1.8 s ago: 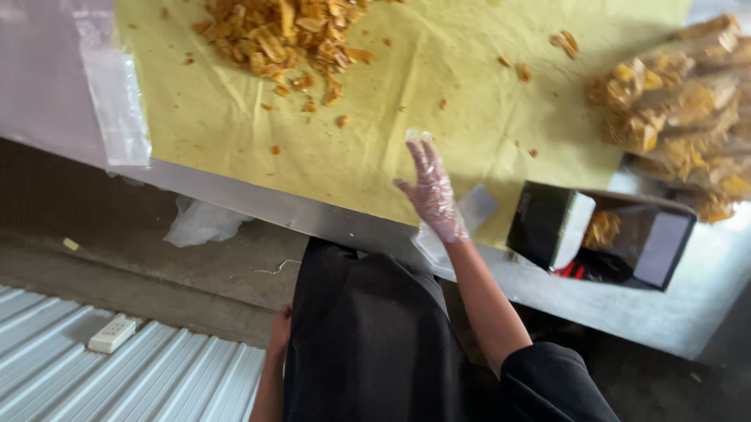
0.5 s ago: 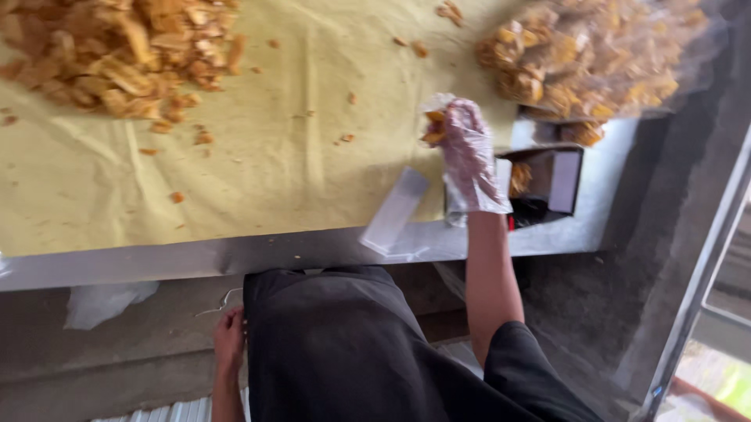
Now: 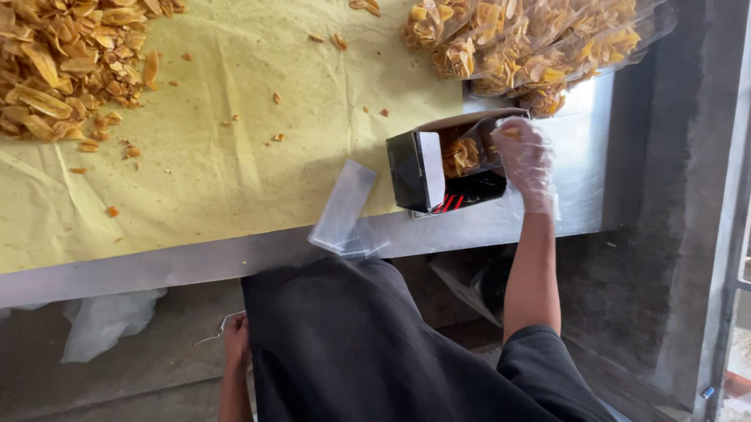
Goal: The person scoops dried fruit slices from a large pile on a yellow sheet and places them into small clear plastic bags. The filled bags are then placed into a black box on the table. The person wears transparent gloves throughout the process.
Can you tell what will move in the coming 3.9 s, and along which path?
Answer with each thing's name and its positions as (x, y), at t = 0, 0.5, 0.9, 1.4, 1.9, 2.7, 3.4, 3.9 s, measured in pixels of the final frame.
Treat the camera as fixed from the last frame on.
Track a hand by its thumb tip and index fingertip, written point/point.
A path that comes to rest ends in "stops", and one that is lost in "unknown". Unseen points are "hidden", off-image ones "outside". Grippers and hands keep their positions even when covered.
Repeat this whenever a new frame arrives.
handful of dried fruit slices: hidden hidden hidden hidden hidden (166, 83) (225, 73) (487, 100)
left hand: (248, 306)/(255, 307) (251, 309)/(255, 310) (253, 319)/(254, 317) (256, 320)/(254, 318) (253, 316)/(253, 314) (223, 339)/(232, 337) (191, 308)/(199, 305) (261, 312)/(262, 308)
right hand: (498, 134)/(503, 129) (516, 133)/(515, 131) (527, 135)/(528, 134) (528, 140)/(531, 136) (471, 131)/(475, 128) (179, 108)/(158, 66) (223, 77)/(225, 65) (482, 110)/(488, 96)

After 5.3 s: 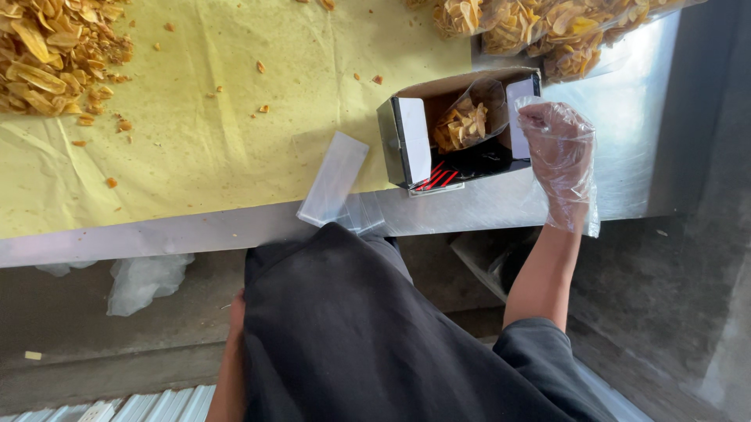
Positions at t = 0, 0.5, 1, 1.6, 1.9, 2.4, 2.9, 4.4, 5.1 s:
handful of dried fruit slices: hidden hidden hidden hidden (149, 63) (204, 37) (502, 80) (518, 88) hidden
left hand: (260, 286)/(254, 279) (258, 286)/(252, 278) (247, 295)/(245, 290) (217, 288)/(226, 288) (193, 275)/(201, 270) (217, 282)/(225, 280) (246, 267)/(255, 271) (251, 273)/(257, 274) (252, 272)/(254, 273)
right hand: (520, 117)/(525, 113) (510, 111)/(513, 106) (305, 82)/(300, 76) (122, 77)/(116, 26) (137, 74)/(149, 55) (204, 29)/(208, 21) (498, 82)/(516, 71) (506, 85)/(509, 79) (323, 48)/(322, 34)

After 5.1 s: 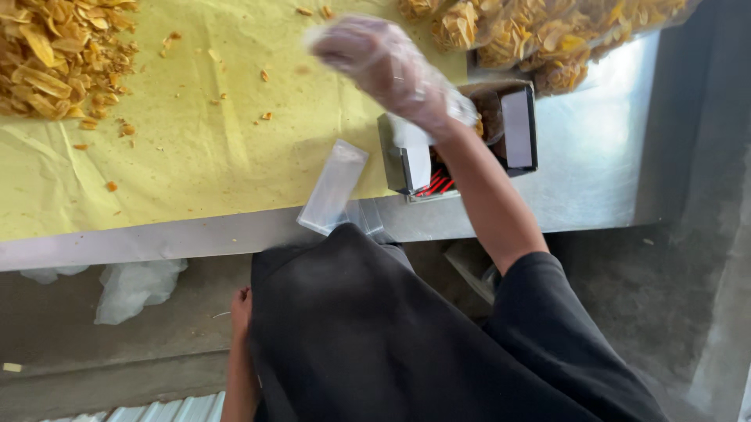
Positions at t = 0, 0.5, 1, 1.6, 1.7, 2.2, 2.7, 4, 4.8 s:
clear bag of dried fruit slices: (486, 121) (451, 121) outside (475, 24) (481, 13) (451, 31) stops
clear bag of dried fruit slices: hidden hidden hidden hidden hidden (336, 185) (331, 192) (185, 247) (142, 259)
left hand: (252, 278)/(254, 280) (260, 287)/(258, 275) (249, 270)/(245, 263) (231, 256)/(228, 256) (231, 254)/(227, 254) (333, 190)/(312, 176) (317, 192)/(296, 169) (149, 231)/(178, 220) (121, 244)/(134, 234)
right hand: (324, 64)/(324, 51) (459, 139)/(467, 121) outside outside outside (515, 97)/(518, 90) (459, 219)/(462, 210) (180, 237)/(191, 241) (125, 252)/(139, 248)

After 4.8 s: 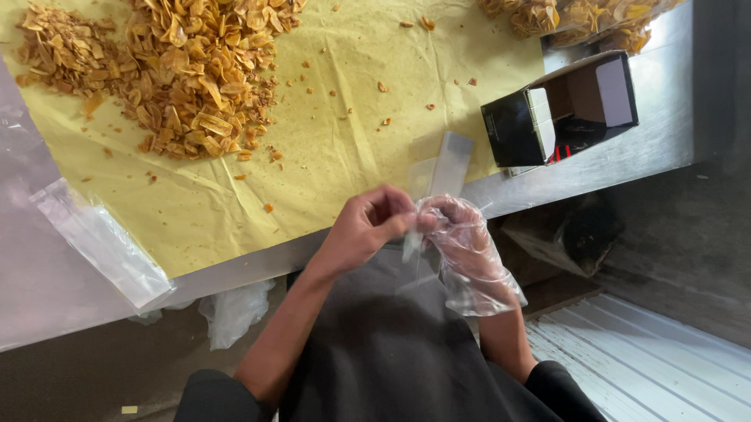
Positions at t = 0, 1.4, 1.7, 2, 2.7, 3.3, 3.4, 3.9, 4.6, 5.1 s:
clear bag of dried fruit slices: (417, 232) (410, 179) (410, 169) (382, 127) (392, 136) (284, 143) (253, 154) (241, 175) (256, 134) (250, 108)
handful of dried fruit slices: hidden hidden hidden hidden hidden hidden hidden hidden (281, 14) (279, 37)
left hand: (409, 220)/(408, 212) (392, 205)/(399, 164) (433, 221)/(433, 212) (444, 229)/(450, 231) (399, 207)/(408, 209) (287, 179)/(286, 151) (275, 183)/(270, 150) (266, 206)/(255, 173) (257, 150)/(242, 121) (270, 135)/(248, 90)
right hand: (419, 224)/(416, 223) (409, 227)/(407, 203) (423, 205)/(409, 164) (425, 160)/(419, 129) (390, 118)/(385, 97) (311, 145)/(311, 138) (303, 95)/(305, 81) outside (270, 24)/(274, 15) (278, 35)/(289, 12)

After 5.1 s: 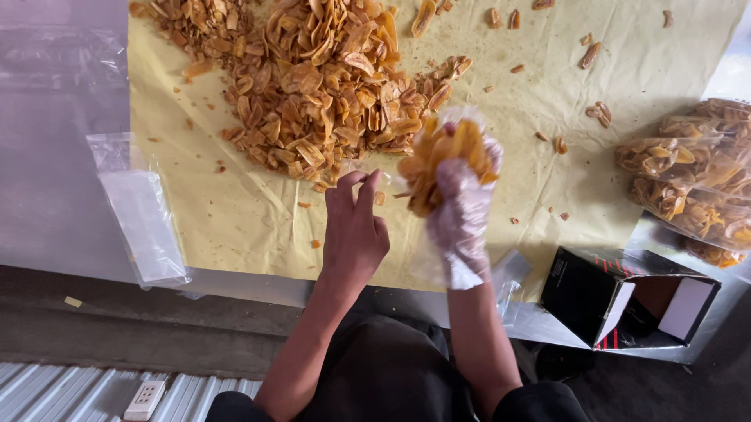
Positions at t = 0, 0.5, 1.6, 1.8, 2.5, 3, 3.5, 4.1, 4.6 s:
clear bag of dried fruit slices: (364, 182) (363, 185) (356, 185) (354, 184) (349, 192) (358, 205) (364, 213) (361, 211) (356, 212)
handful of dried fruit slices: (444, 158) (371, 194) hidden hidden hidden hidden hidden hidden hidden
handful of dried fruit slices: hidden hidden (401, 128) (402, 146) (349, 193) hidden hidden hidden hidden
handful of dried fruit slices: hidden hidden hidden hidden hidden hidden hidden (398, 154) (360, 213)
left hand: (369, 220)/(375, 171) (359, 213)/(357, 166) (341, 220)/(343, 173) (343, 218)/(344, 171) (349, 219)/(349, 174) (352, 234)/(364, 210) (346, 241)/(353, 204) (344, 238)/(348, 202) (348, 234)/(353, 199)
right hand: (448, 166)/(467, 135) (367, 212)/(389, 193) (386, 132)/(393, 116) (402, 135)/(413, 121) (360, 224)/(362, 209) (389, 213)/(395, 215) (407, 221)/(406, 221) (383, 159)/(392, 146) (365, 234)/(373, 220)

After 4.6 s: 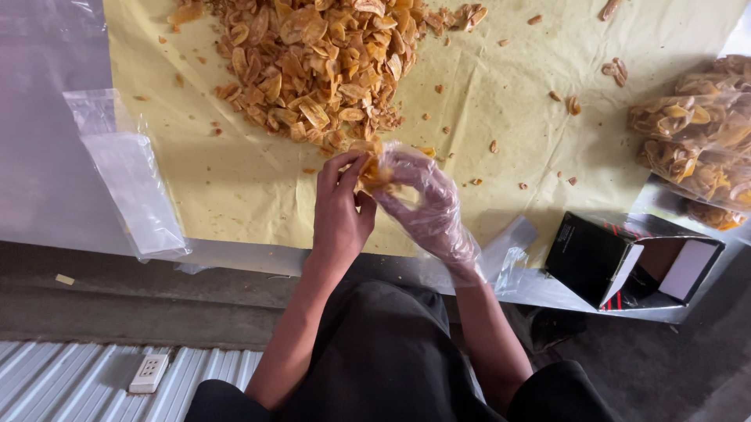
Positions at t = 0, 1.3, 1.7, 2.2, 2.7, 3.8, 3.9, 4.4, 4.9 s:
clear bag of dried fruit slices: (371, 170) (401, 223) (480, 311) (459, 278) (481, 271) (640, 244) (640, 243) (634, 241) (634, 241)
left hand: (361, 195)/(366, 157) (422, 285)/(448, 252) (468, 365)/(497, 341) (462, 294)/(467, 279) (475, 295)/(497, 268) (654, 253)/(675, 246) (655, 255)/(674, 246) (555, 240)/(567, 228) (351, 282)/(348, 275)
right hand: (381, 192)/(390, 176) (447, 267)/(467, 264) (526, 362)/(527, 357) (494, 308)/(496, 304) (522, 304)/(522, 301) (659, 397)/(651, 403) (660, 397)/(652, 403) (592, 369)/(589, 366) (579, 354)/(576, 351)

